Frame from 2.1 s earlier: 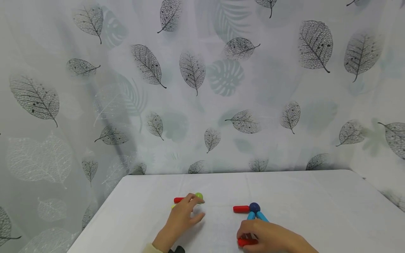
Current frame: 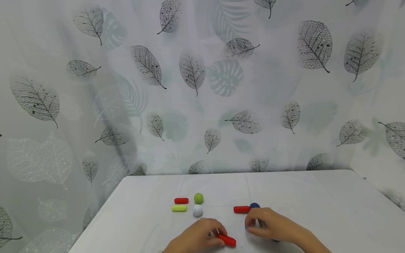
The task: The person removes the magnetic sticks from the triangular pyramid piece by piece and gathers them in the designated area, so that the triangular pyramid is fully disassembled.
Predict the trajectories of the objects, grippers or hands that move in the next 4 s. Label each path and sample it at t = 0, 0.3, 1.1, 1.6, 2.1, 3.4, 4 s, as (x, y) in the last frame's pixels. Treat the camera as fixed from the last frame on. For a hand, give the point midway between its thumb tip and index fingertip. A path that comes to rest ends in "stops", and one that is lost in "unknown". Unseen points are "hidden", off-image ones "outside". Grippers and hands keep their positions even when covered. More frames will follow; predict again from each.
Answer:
red magnetic stick: (227, 240) (218, 238) (188, 218) (178, 216) stops
red magnetic stick: (242, 209) (242, 209) (242, 209) (242, 209) (242, 209) (233, 225) (225, 233)
dark blue magnetic ball: (254, 206) (254, 206) (254, 206) (254, 206) (254, 206) (244, 218) (238, 226)
light blue magnetic stick: (247, 225) (247, 225) (247, 225) (247, 225) (247, 225) (245, 235) (238, 243)
light blue magnetic stick: (261, 222) (261, 222) (261, 222) (261, 222) (261, 217) (255, 225) (248, 233)
dark blue magnetic ball: (276, 240) (276, 240) (276, 240) (276, 240) (276, 240) (273, 241) (267, 249)
left hand: (227, 241) (218, 238) (189, 220) (179, 217) (179, 216) (214, 226) (224, 239)
right hand: (249, 230) (254, 225) (258, 222) (258, 222) (258, 219) (247, 219) (239, 229)

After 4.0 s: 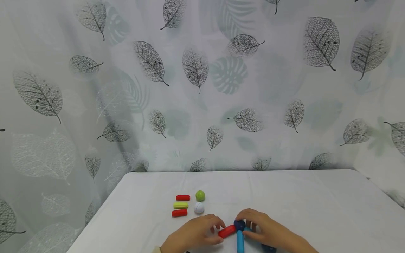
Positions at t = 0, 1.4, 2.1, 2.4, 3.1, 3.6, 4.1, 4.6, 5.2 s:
red magnetic stick: (227, 231) (225, 236) (217, 234) (205, 226) (184, 221) (178, 221) stops
dark blue magnetic ball: (240, 225) (237, 232) (239, 230) (239, 230) (239, 230) (239, 230) (239, 230) (239, 228) (233, 234)
left hand: (225, 237) (229, 238) (223, 236) (211, 229) (189, 224) (181, 223) (181, 221) (187, 215) (199, 218)

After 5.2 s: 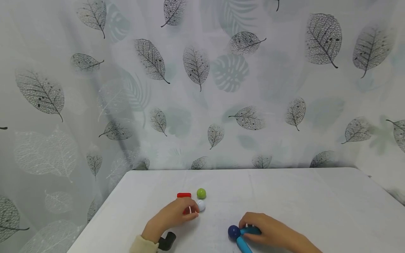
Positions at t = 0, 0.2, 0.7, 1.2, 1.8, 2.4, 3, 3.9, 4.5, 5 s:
dark blue magnetic ball: (234, 232) (231, 235) (226, 237) (225, 238) (223, 239) (224, 239) (223, 241) (205, 227) (196, 219) (197, 219)
light blue magnetic stick: (244, 246) (242, 247) (235, 248) (233, 248) (233, 248) (239, 243) stops
light blue magnetic stick: (250, 231) (247, 232) (242, 235) stops
left hand: (200, 216) (204, 220) (218, 230) (230, 240) (229, 240) (230, 241) (228, 241) (210, 229) (201, 221) (201, 220)
right hand: (243, 233) (240, 236) (235, 239) (235, 239) (235, 241) (234, 244) stops

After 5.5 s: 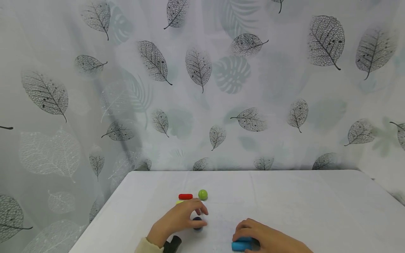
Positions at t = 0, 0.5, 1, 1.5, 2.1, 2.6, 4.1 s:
light blue magnetic stick: (241, 247) (238, 246) (235, 245) (231, 245) (224, 239) (208, 233) (178, 229)
left hand: (208, 220) (223, 234) (234, 248) (233, 248) (224, 241) (207, 235) (178, 231)

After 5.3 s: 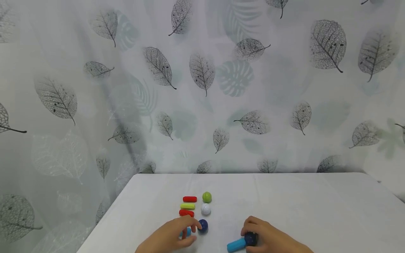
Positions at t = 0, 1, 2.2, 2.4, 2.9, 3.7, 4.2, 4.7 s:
light blue magnetic stick: (237, 245) outside (200, 241) (193, 236) (181, 239) (180, 242) stops
dark blue magnetic ball: (251, 239) (236, 252) outside outside outside outside outside outside
left hand: (199, 235) outside (203, 245) (197, 241) (184, 243) (182, 243) (190, 236) (211, 249)
right hand: (245, 243) outside outside outside outside outside outside outside

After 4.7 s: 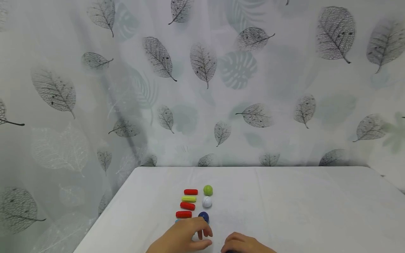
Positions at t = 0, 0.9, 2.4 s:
dark blue magnetic ball: (231, 252) (218, 248) (200, 237)
left hand: (212, 242) (219, 252) (202, 236)

